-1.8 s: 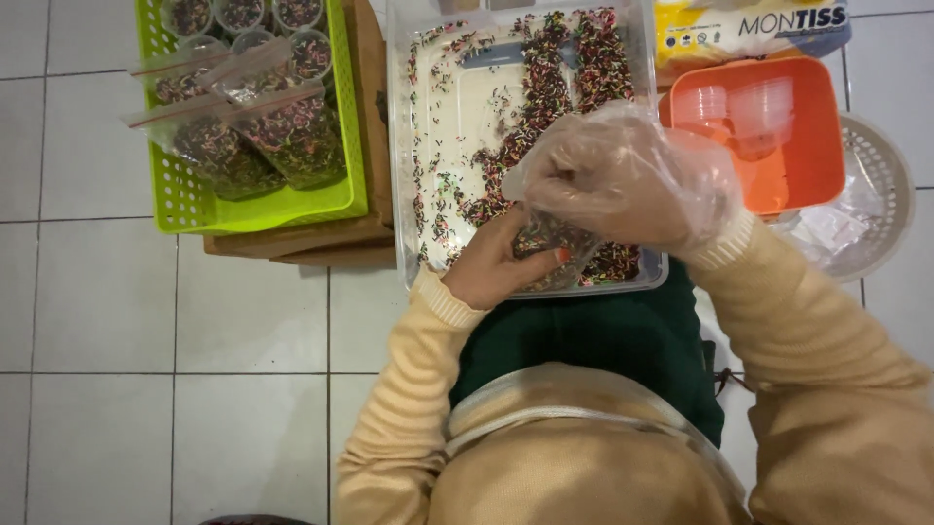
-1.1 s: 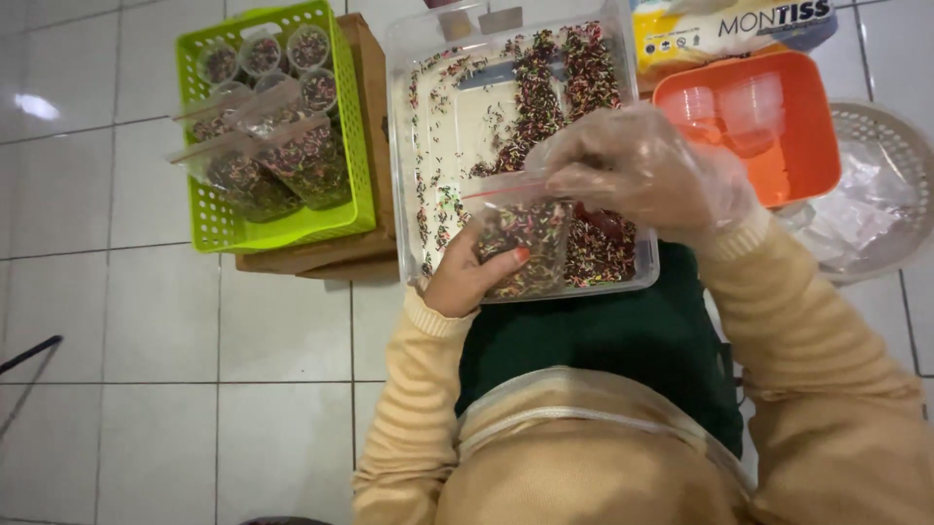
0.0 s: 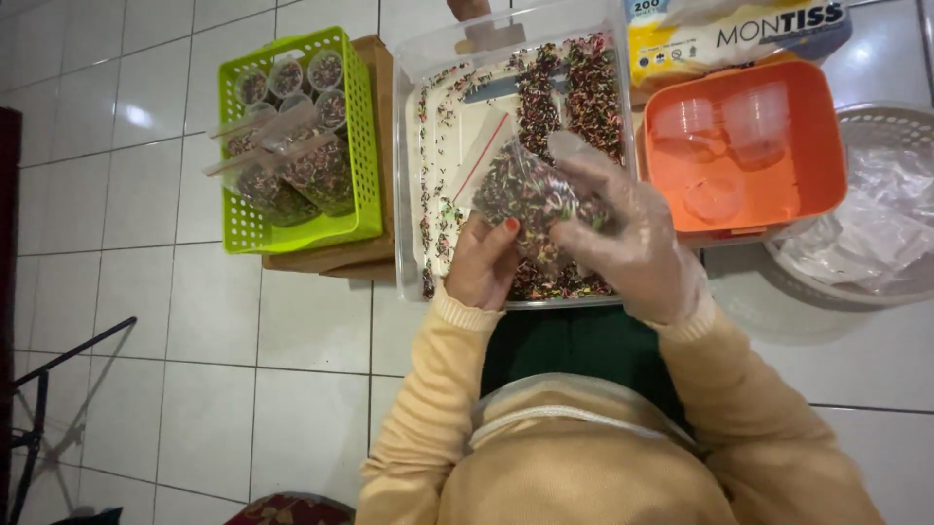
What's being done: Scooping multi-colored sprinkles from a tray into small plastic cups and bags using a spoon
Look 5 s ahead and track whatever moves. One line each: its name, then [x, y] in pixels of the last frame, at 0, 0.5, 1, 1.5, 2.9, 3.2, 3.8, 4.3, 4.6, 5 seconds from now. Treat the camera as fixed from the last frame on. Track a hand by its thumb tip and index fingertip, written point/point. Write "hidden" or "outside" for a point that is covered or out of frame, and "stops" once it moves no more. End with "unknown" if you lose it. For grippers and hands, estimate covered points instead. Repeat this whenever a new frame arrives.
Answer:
zip bag filled with sprinkles: [522, 193] [505, 189] [525, 233] [444, 246] [240, 217] [244, 214] [271, 199] [273, 214] stops
left hand: [515, 216]/[509, 185] [509, 212]/[488, 182] [558, 259]/[529, 202] [475, 267]/[444, 198] [261, 237]/[245, 233] [260, 236]/[243, 230] [279, 212]/[245, 198] [434, 264]/[429, 257] [511, 261]/[515, 250] [525, 239]/[529, 219]
right hand: [548, 232]/[548, 184] [546, 239]/[558, 175] [529, 257]/[544, 187] [406, 241]/[393, 231] [218, 221]/[221, 218] [246, 214]/[231, 178] [291, 228]/[296, 214] [476, 267]/[465, 223] [550, 263]/[549, 218] outside

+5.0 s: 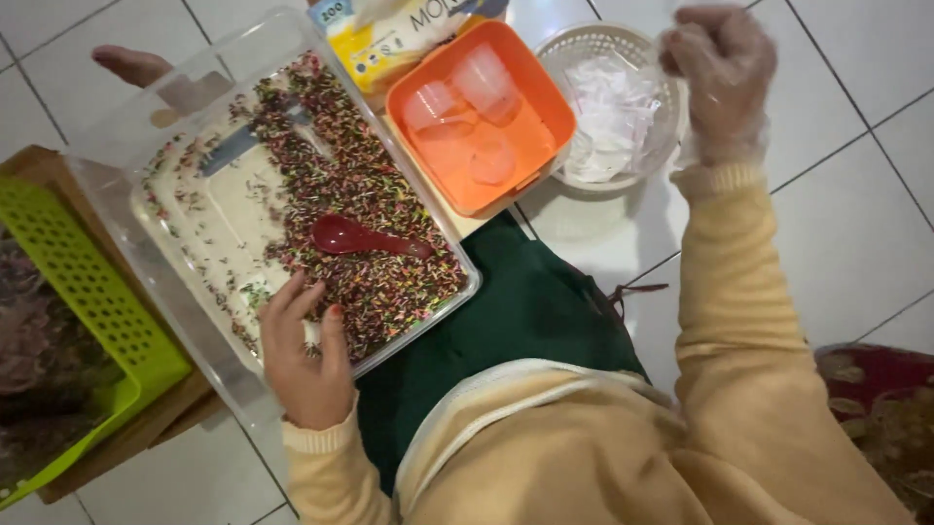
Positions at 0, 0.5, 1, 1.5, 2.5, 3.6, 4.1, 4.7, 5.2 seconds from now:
clear zip bag with red seal: hidden hidden hidden [583, 38] [312, 332] [301, 318] [279, 355] [290, 359] [278, 344]
left hand: [328, 309]/[321, 286] [334, 299]/[327, 281] [332, 304]/[328, 286] [326, 323]/[316, 299] [293, 316]/[308, 307] [380, 308]/[316, 299] [320, 356]/[245, 333] [330, 343]/[260, 359] [318, 330]/[255, 336]
right hand: [682, 28]/[676, 21] [574, 80]/[581, 75] [592, 70]/[601, 81] [621, 43]/[612, 63] [317, 291]/[287, 285] [297, 313]/[292, 298] [300, 297]/[298, 280] [296, 347]/[310, 344] [292, 347]/[314, 322]

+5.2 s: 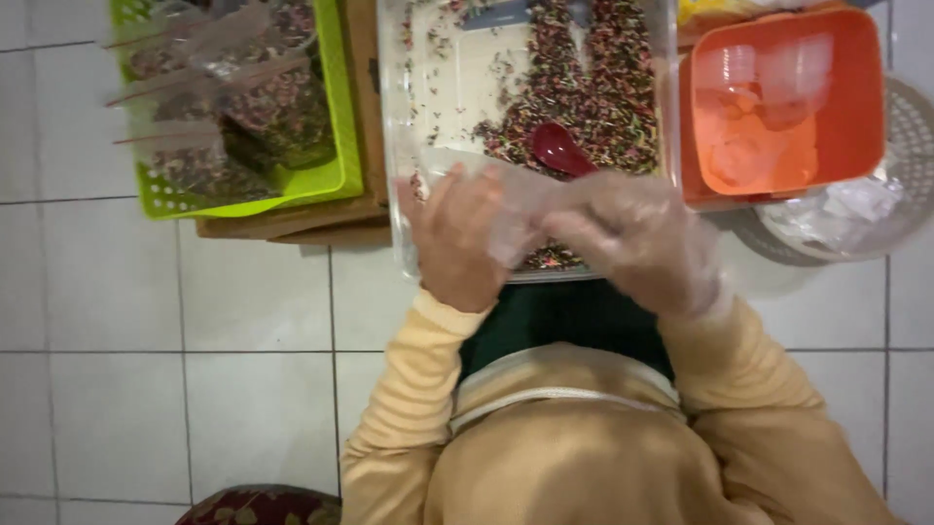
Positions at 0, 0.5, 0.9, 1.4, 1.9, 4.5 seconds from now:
clear zip bag with red seal: [511, 209] [405, 215] [392, 215] [404, 208] [396, 197] [354, 196]
dark red plastic spoon: [560, 152] [564, 148] [566, 139] outside outside [483, 240]
left hand: [530, 218]/[500, 190] [457, 213]/[355, 186] [439, 211]/[346, 185] [448, 209]/[361, 176] [438, 201]/[352, 165] [405, 192]/[309, 173]
right hand: [535, 217]/[563, 206] [588, 179]/[606, 163] [607, 121]/[597, 123] outside outside [529, 199]/[476, 203]

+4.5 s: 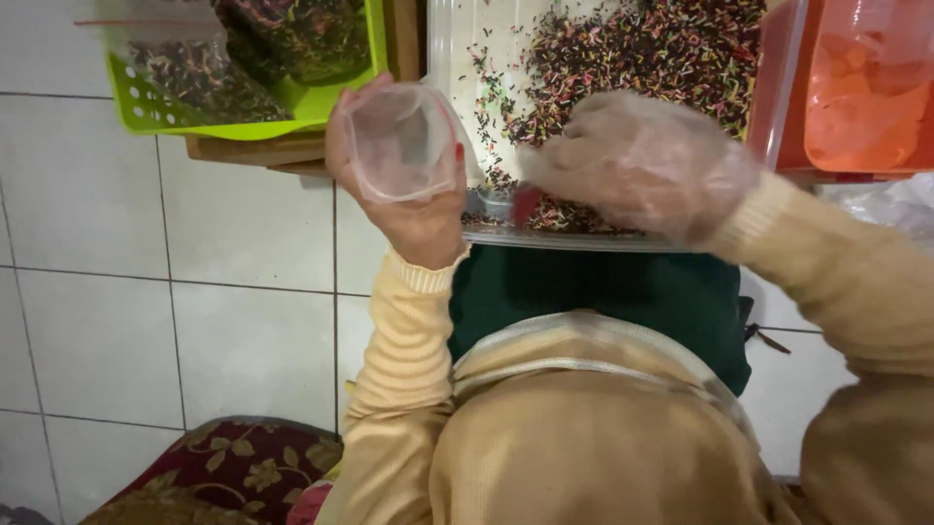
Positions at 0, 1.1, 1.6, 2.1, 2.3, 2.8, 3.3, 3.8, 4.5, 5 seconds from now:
clear zip bag with red seal: [400, 141] [454, 118] [531, 47] [536, 39] [568, 6] [547, 16] [530, 15] [534, 8] [559, 21] [564, 41]
dark red plastic spoon: [527, 201] [642, 110] [511, 164] outside outside [721, 73] outside [680, 46] [670, 95] [695, 97]
left hand: [461, 141]/[348, 106] [499, 132]/[413, 67] [561, 81]/outside [554, 90]/outside [592, 61]/outside [545, 63]/outside [534, 55]/outside [539, 48]/outside [556, 67]/outside [559, 85]/outside
right hand: [592, 159]/[531, 159] [720, 27]/[662, 42] [541, 114]/[557, 125] outside outside [844, 77]/[800, 20] outside outside/[741, 4] [738, 67]/[715, 66] [744, 112]/[746, 119]

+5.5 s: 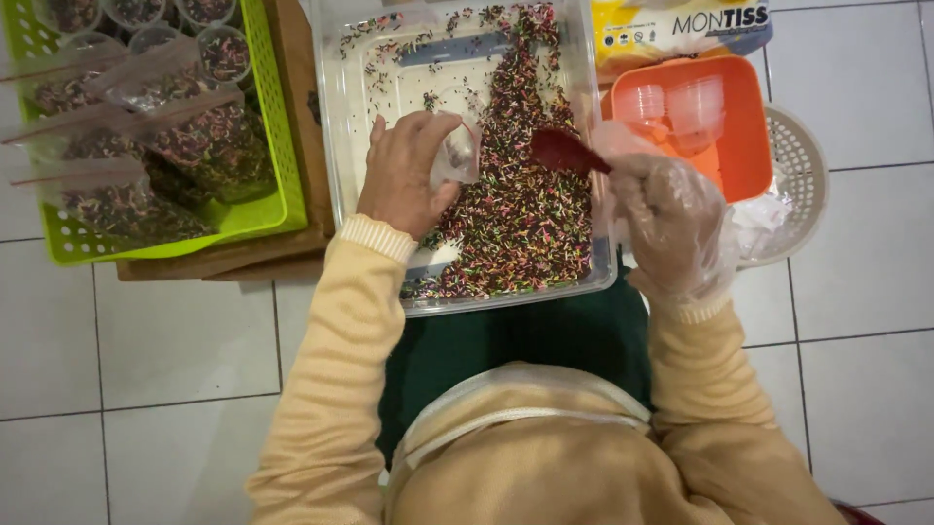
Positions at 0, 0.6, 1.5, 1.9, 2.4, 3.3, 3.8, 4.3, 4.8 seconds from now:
clear zip bag with red seal: [455, 152] [460, 159] [468, 166] [470, 166] [469, 167] [475, 165] [478, 166] [469, 170] [467, 169]
dark red plastic spoon: [566, 150] [566, 153] [560, 148] [561, 154] [560, 128] [513, 151] [563, 160] [512, 145] [550, 150]
left hand: [452, 180]/[460, 116] [462, 187]/[463, 119] [471, 195]/[473, 127] [471, 197]/[473, 129] [471, 204]/[473, 131] [485, 201]/[480, 125] [484, 203]/[483, 126] [474, 204]/[474, 131] [474, 201]/[474, 129]
right hand: [616, 169]/[613, 167] [615, 159]/[628, 181] [604, 164]/[610, 177] [624, 146]/[615, 143] [608, 151]/[606, 150] [584, 156]/[580, 176] [620, 166]/[625, 188] [572, 166]/[573, 187] [609, 158]/[598, 160]

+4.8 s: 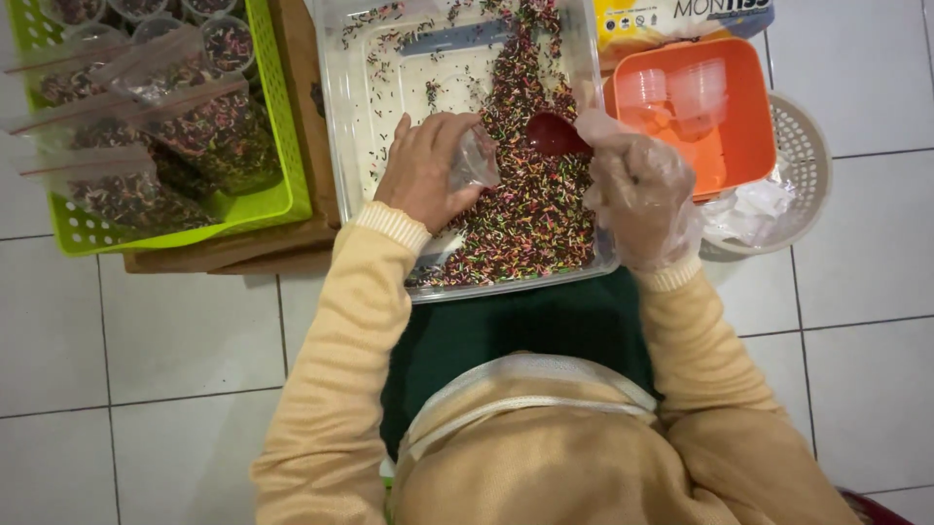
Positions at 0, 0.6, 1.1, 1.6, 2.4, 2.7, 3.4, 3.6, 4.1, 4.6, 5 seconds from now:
dark red plastic spoon: [556, 136] [512, 146] [555, 138] [529, 140] [558, 141] [522, 138] [562, 141] [556, 138] [531, 126] [553, 135] [552, 115]
right hand: [616, 142]/[605, 145] [593, 147]/[589, 166] [603, 146]/[600, 157] [597, 136]/[588, 129] [606, 116]/[615, 144] [598, 126]/[594, 153] [627, 126]/[615, 128] [621, 122]/[614, 143] [607, 139]/[573, 128] [626, 118]/[609, 142] [593, 135]/[600, 154]

